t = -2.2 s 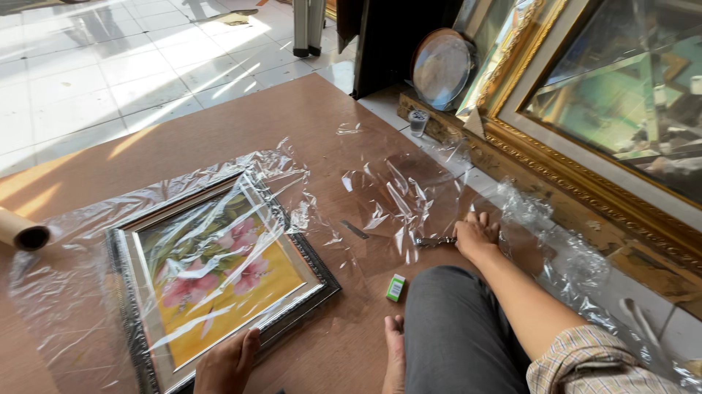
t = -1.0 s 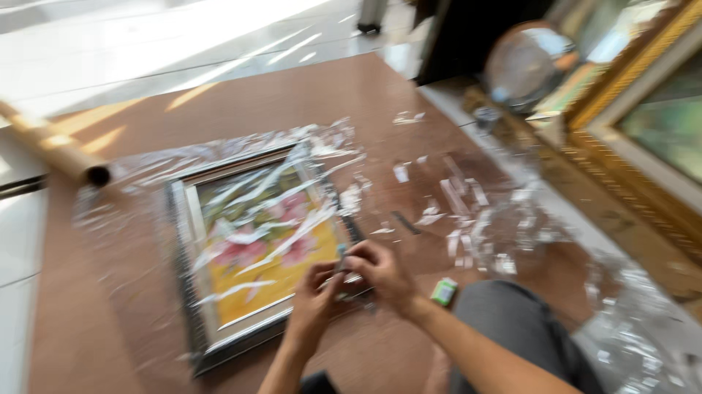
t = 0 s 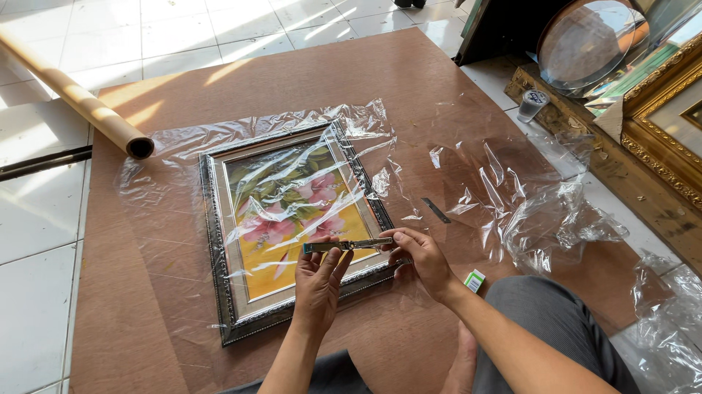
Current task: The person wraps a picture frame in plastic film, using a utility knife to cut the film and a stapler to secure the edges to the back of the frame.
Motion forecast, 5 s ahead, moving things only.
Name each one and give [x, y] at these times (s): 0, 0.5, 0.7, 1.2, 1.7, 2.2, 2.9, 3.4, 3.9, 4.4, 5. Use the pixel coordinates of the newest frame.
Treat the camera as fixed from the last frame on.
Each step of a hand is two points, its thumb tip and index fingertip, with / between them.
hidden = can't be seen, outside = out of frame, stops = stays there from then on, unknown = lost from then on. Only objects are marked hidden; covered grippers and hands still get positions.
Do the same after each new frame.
small metal stapler: [349, 245] [376, 259] [369, 273] [370, 289] [362, 287] [345, 271] [351, 255] [345, 254] [355, 257] [351, 252] [325, 249]
small green staple box: [473, 281] [473, 281] [473, 281] [473, 281] [466, 285] [363, 265] [363, 263] [363, 268] [363, 265] [360, 260] [333, 259]
left hand: [334, 251]/[327, 240] [373, 282]/[363, 249] [353, 255]/[371, 267] [366, 262]/[387, 277] [370, 275]/[375, 285] [371, 265]/[373, 265] [362, 272]/[370, 262] [369, 272]/[360, 262] [369, 276]/[360, 257] [366, 269]/[356, 250] [338, 266]/[328, 254]
right hand: [396, 235]/[380, 237] [400, 232]/[396, 224] [386, 252]/[378, 245] [374, 286]/[369, 270] [459, 302]/[471, 255] [366, 282]/[361, 248] [365, 264]/[363, 261] [376, 274]/[368, 262] [376, 254]/[367, 251] [379, 247]/[378, 239] [366, 277]/[361, 272]

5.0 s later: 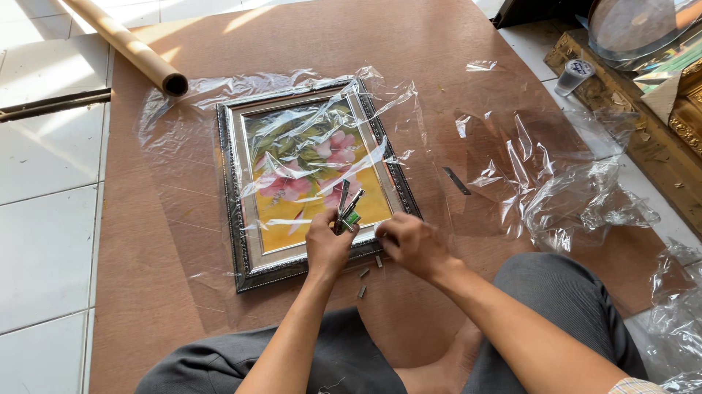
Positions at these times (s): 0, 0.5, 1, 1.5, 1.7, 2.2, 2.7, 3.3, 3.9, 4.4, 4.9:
small metal stapler: [343, 210] [351, 213] [361, 218] [353, 220] [354, 221] [353, 219] [352, 218] [352, 218] [352, 219] [356, 218] [367, 220]
small green staple box: [351, 220] [354, 226] [368, 230] [361, 232] [360, 233] [360, 230] [358, 229] [358, 229] [359, 229] [362, 229] [371, 229]
left hand: [356, 228]/[346, 215] [357, 235]/[351, 220] [373, 241]/[365, 222] [362, 240]/[354, 223] [363, 240]/[354, 222] [361, 239]/[354, 222] [360, 239]/[354, 222] [359, 238]/[354, 221] [359, 238]/[354, 220] [365, 236]/[359, 217] [379, 235]/[372, 222]
right hand: [383, 241]/[378, 236] [382, 270]/[387, 260] [395, 213]/[393, 213] [381, 238]/[380, 213] [370, 239]/[369, 222] [380, 229]/[376, 223] [379, 238]/[376, 225] [377, 236]/[374, 217] [396, 232]/[389, 214] [390, 225]/[385, 222] [391, 228]/[384, 218]

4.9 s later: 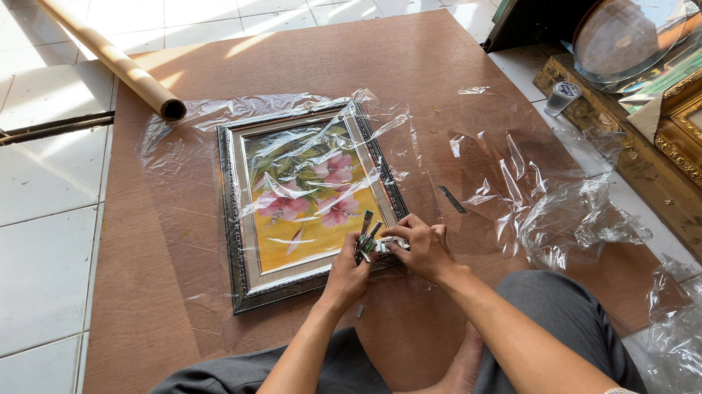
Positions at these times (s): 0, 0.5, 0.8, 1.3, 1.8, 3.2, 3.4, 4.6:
small metal stapler: [364, 238] [367, 239] [369, 239] [372, 241] [377, 243] [375, 242] [366, 237] [363, 238]
small green staple box: [369, 247] [371, 249] [373, 249] [375, 250] [381, 253] [379, 251] [373, 248] [371, 250]
right hand: [389, 246]/[381, 236] [396, 243]/[391, 240] [391, 242]/[392, 241] [399, 233]/[403, 240] [399, 240]/[403, 250] [391, 245]/[393, 234] [401, 256]/[395, 240] [393, 261]/[388, 243]

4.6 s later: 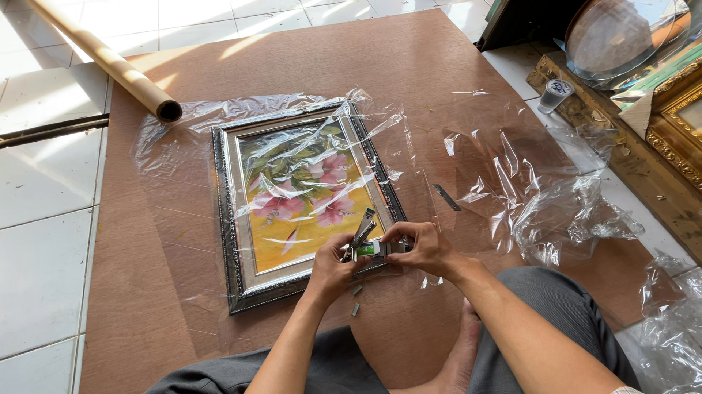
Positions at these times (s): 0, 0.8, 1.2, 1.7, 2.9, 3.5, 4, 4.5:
small metal stapler: [359, 238] [340, 235] [330, 238] [333, 240] [332, 240] [333, 239] [335, 239] [325, 234]
small green staple box: [366, 250] [356, 250] [354, 251] [357, 252] [355, 251] [357, 251] [359, 251] [349, 252]
left hand: [372, 258]/[363, 238] [378, 249]/[358, 243] [365, 250]/[349, 241] [369, 251]/[350, 241] [368, 251]/[349, 241] [370, 252]/[351, 241] [374, 252]/[354, 241] [350, 236]/[337, 243]
right hand: [388, 260]/[383, 242] [377, 262]/[367, 244] [380, 259]/[370, 241] [375, 245]/[369, 246] [376, 244]/[370, 242] [373, 240]/[372, 246] [371, 253]/[371, 248] [375, 256]/[369, 233]

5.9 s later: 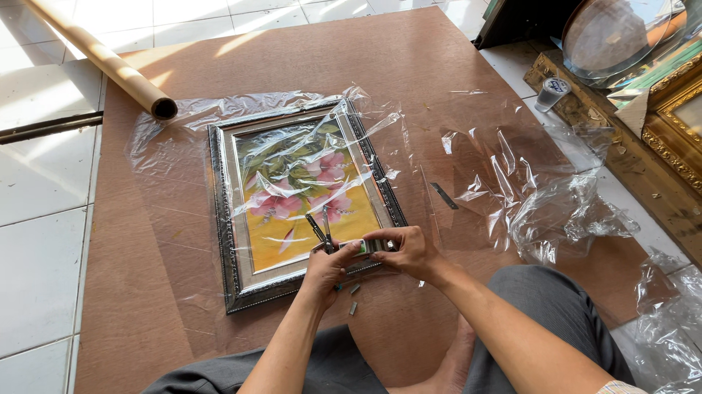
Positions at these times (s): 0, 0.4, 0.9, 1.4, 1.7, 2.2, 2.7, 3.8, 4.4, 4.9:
short strip of staples: [355, 289] [355, 289] [355, 289] [359, 264] [361, 248] [366, 241] hidden hidden hidden hidden
left hand: [364, 242]/[347, 246] [366, 244]/[348, 246] [366, 242]/[348, 243] [350, 240]/[332, 242] [361, 247]/[344, 248] [365, 246]/[346, 245] stops
right hand: [372, 258]/[364, 240] [368, 256]/[365, 237] [374, 239]/[370, 228] [361, 273]/[359, 265] [362, 250]/[360, 244] [370, 246]/[372, 240] [368, 241]/[369, 239] [375, 238]/[378, 235] [372, 244]/[377, 242] [371, 240]/[371, 241]

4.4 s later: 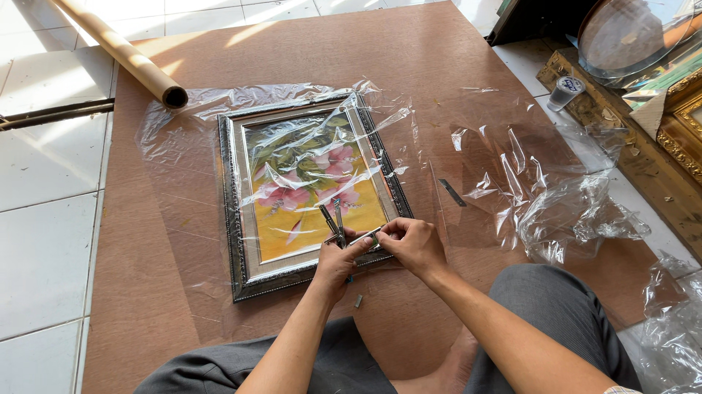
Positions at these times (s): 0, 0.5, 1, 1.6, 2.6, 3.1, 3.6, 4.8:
small metal stapler: [337, 229] [337, 229] [333, 229] [318, 231] [333, 226] stops
small green staple box: [369, 236] [368, 238] [366, 235] [352, 235] [363, 237] stops
short strip of staples: [358, 301] [358, 301] [358, 301] [356, 301] [371, 231] hidden hidden hidden
left hand: [373, 239]/[354, 235] [371, 238]/[353, 234] [367, 236]/[349, 234] [355, 234]/[339, 234] [367, 238]/[351, 232] stops
right hand: [378, 238]/[382, 236] [377, 234]/[376, 235] [377, 233]/[373, 236] [365, 301]/[361, 296] [373, 237]/[375, 232] stops

